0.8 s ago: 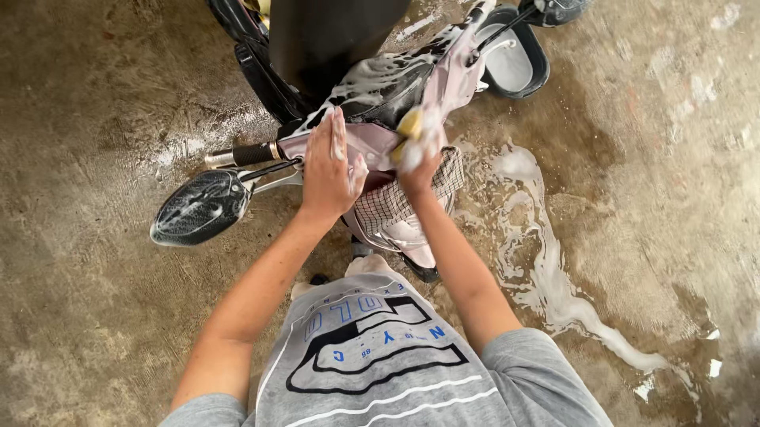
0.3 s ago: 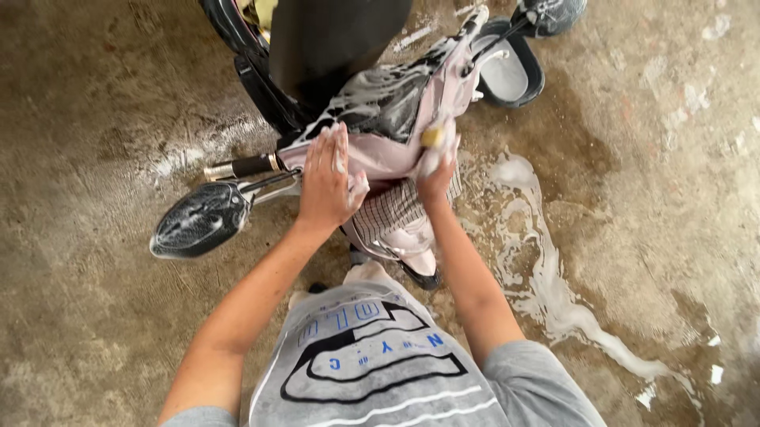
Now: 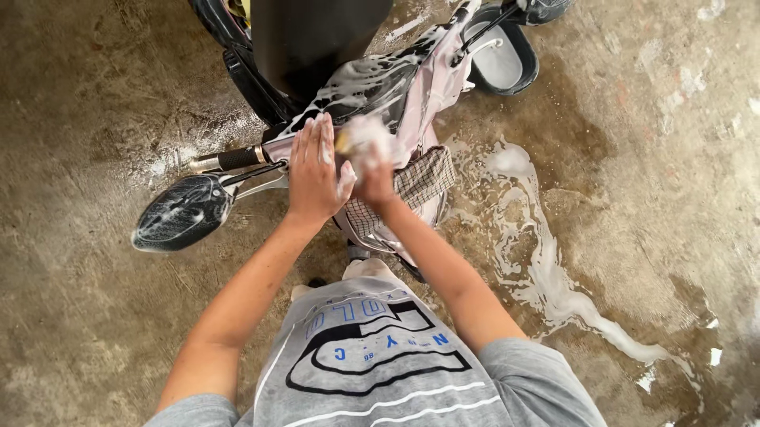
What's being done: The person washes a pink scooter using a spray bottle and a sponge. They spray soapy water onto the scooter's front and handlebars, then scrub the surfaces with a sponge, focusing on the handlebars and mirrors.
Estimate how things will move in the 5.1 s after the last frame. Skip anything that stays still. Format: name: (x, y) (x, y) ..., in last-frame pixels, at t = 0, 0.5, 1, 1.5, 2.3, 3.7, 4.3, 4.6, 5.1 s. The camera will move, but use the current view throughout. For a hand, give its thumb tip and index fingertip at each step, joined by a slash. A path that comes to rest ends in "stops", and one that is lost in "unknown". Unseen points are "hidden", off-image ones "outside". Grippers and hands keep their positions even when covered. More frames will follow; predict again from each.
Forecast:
yellow soapy sponge: (354, 139) (393, 147) (358, 154) hidden hidden (266, 220) (283, 204) (292, 195) (307, 181)
left hand: (347, 162)/(324, 113) (348, 166)/(330, 120) (268, 217)/(270, 193) (211, 216)/(213, 204) (214, 222)/(207, 209) (238, 195)/(235, 183) (222, 209)/(216, 190) (202, 199)/(206, 192) (216, 215)/(212, 207)
right hand: (355, 161)/(353, 141) (390, 161)/(384, 156) (350, 170)/(362, 160) (232, 219)/(226, 211) (255, 214)/(251, 198) (271, 201)/(275, 199) (276, 177)/(276, 171) (283, 185)/(274, 176) (292, 185)/(277, 178)

